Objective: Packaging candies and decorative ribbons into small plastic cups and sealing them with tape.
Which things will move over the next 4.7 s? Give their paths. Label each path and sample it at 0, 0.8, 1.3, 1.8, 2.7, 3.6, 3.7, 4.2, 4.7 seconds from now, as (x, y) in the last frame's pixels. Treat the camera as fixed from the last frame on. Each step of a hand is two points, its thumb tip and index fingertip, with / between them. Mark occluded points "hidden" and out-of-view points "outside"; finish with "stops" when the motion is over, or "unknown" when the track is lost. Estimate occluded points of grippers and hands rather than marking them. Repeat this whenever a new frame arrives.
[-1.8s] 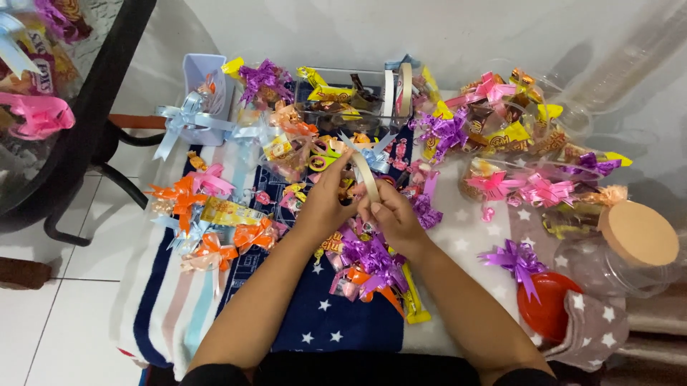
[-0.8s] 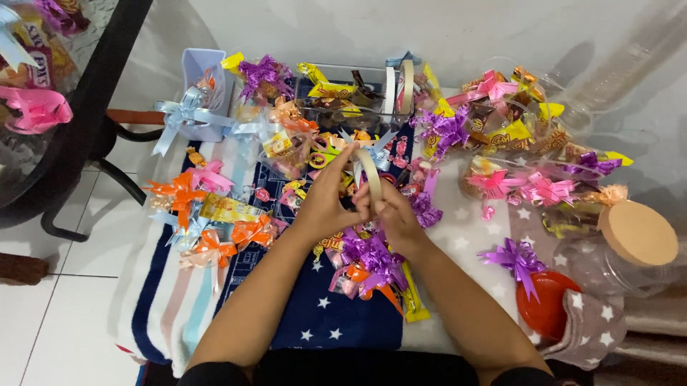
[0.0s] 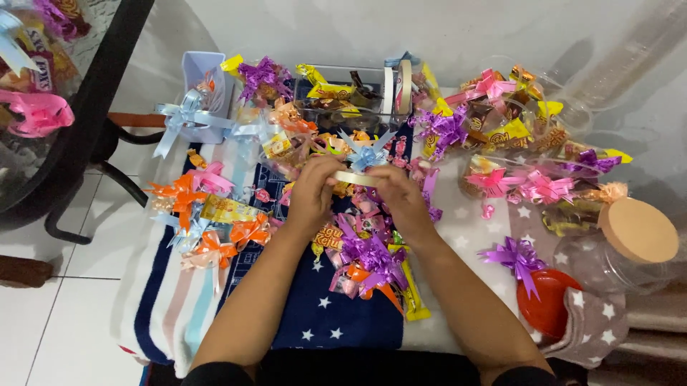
roll of clear tape: (355, 179) (351, 186) (350, 188) (349, 189) (350, 188) (345, 175) (343, 176) (340, 190) (344, 197)
left hand: (334, 180)/(347, 166) (331, 169)/(348, 162) (333, 173)/(348, 167) (331, 172)/(347, 167) (332, 174)/(348, 169) (320, 162)/(337, 155) (320, 164)/(335, 156) (324, 163)/(340, 157) (334, 171)/(347, 167)
right hand: (382, 180)/(367, 178) (365, 201)/(348, 198) (364, 204)/(353, 205) (365, 208)/(349, 204) (368, 203)/(354, 207) (371, 189)/(367, 170) (366, 192)/(362, 174) (363, 193)/(358, 188) (370, 185)/(365, 189)

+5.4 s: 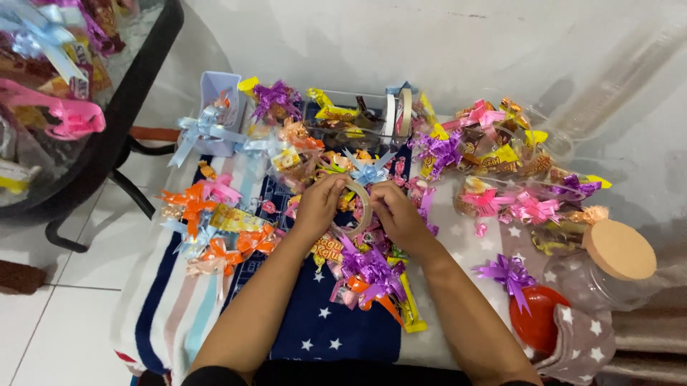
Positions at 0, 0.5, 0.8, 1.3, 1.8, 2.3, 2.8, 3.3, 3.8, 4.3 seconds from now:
roll of clear tape: (349, 207) (348, 206) (349, 205) (349, 207) (345, 205) (349, 205) (364, 171) (389, 151) (381, 154) (375, 155)
left hand: (341, 183)/(351, 182) (342, 183)/(353, 183) (337, 178)/(350, 182) (340, 182)/(351, 181) (336, 177)/(350, 180) (340, 179)/(354, 178) (351, 141)/(360, 124) (387, 132)/(396, 116) (379, 134)/(390, 122) (374, 131)/(386, 118)
right hand: (372, 200)/(370, 203) (372, 202)/(371, 208) (373, 201)/(371, 199) (369, 200)/(369, 196) (368, 199)/(365, 196) (372, 196)/(371, 200) (387, 150)/(388, 158) (415, 124)/(414, 136) (413, 130)/(410, 137) (401, 145)/(394, 136)

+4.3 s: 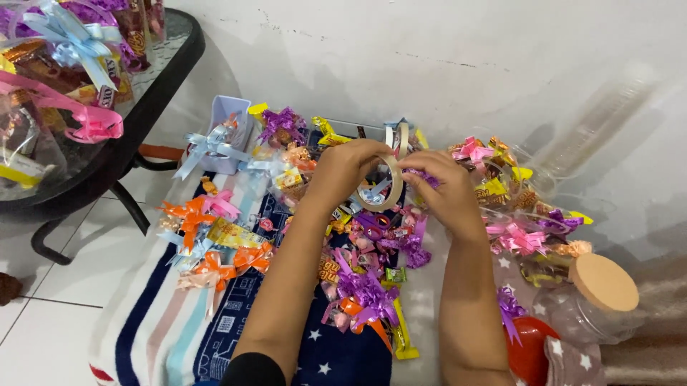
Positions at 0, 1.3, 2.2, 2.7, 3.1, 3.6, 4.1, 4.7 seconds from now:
roll of clear tape: (378, 182) (396, 190) (395, 195) (406, 195) (410, 198) (397, 198) (382, 224) (383, 223)
clear plastic candy cup with orange bow: (294, 184) (294, 184) (294, 184) (299, 183) (297, 184) (305, 177) (374, 171) (383, 176)
left hand: (377, 161)/(389, 149) (389, 170)/(395, 158) (385, 178)/(390, 166) (302, 192)/(292, 171) (289, 197)/(287, 180) (297, 176)/(294, 171) (363, 175)/(358, 169) (372, 180)/(382, 175)
right hand: (402, 175)/(396, 166) (427, 157)/(425, 165) (421, 171)/(423, 172) (426, 167)/(427, 169) (424, 168)/(423, 170) (416, 172)/(417, 174) (400, 197)/(401, 201) (402, 197)/(401, 200)

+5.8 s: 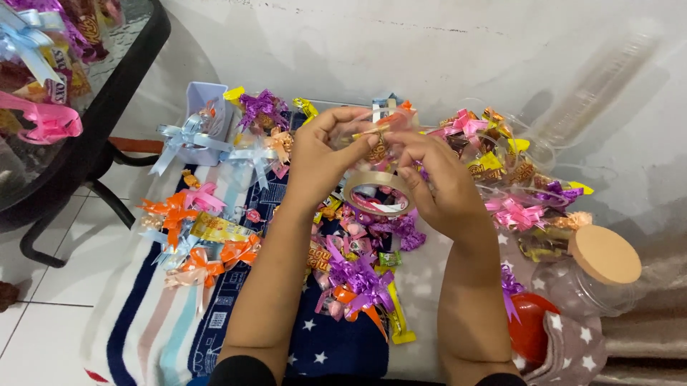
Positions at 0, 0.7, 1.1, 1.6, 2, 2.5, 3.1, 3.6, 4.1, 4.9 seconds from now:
roll of clear tape: (379, 194) (398, 182) (405, 181) (398, 180) (407, 188) (402, 193) (402, 194) (400, 191) (405, 202) (380, 175)
clear plastic candy cup with orange bow: (376, 139) (389, 150) (392, 150) (385, 125) (397, 133) (404, 148) (406, 151) (405, 142) (404, 143) (376, 130)
left hand: (376, 142)/(368, 113) (393, 156)/(395, 136) (398, 159)/(399, 144) (388, 139)/(393, 139) (389, 144)/(394, 143) (403, 156)/(407, 151) (401, 162)/(402, 157) (403, 155)/(413, 156) (409, 165)/(408, 174) (381, 134)/(371, 132)
right hand: (400, 164)/(399, 168) (418, 147)/(421, 152) (423, 142)/(427, 146) (427, 145)/(429, 149) (423, 149)/(430, 155) (425, 152)/(438, 160) (426, 155)/(439, 166) (421, 149)/(432, 165) (420, 148)/(446, 164) (411, 207)/(402, 168)

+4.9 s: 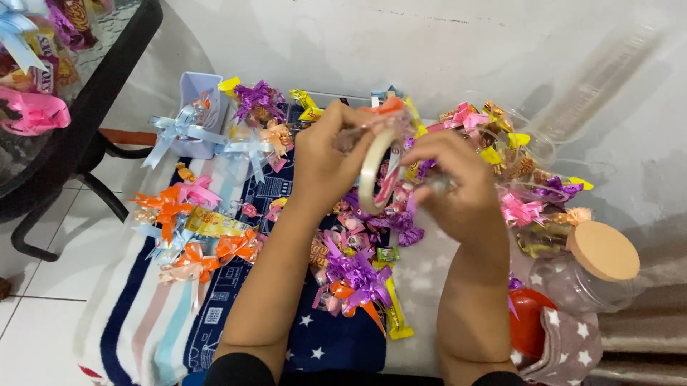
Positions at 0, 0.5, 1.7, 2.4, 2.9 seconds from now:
roll of clear tape: (380, 170) (362, 146) (405, 158) (389, 203) (410, 214)
clear plastic candy cup with orange bow: (376, 124) (345, 111) (367, 122) (388, 133) (398, 153)
left hand: (381, 128)/(371, 126) (348, 108)/(335, 108) (367, 111)/(353, 114) (387, 141)/(372, 138) (404, 155)/(390, 153)
right hand: (412, 204)/(402, 164) (371, 194)/(368, 190) (450, 153)/(426, 163) (433, 172)/(437, 176) (407, 161)/(420, 131)

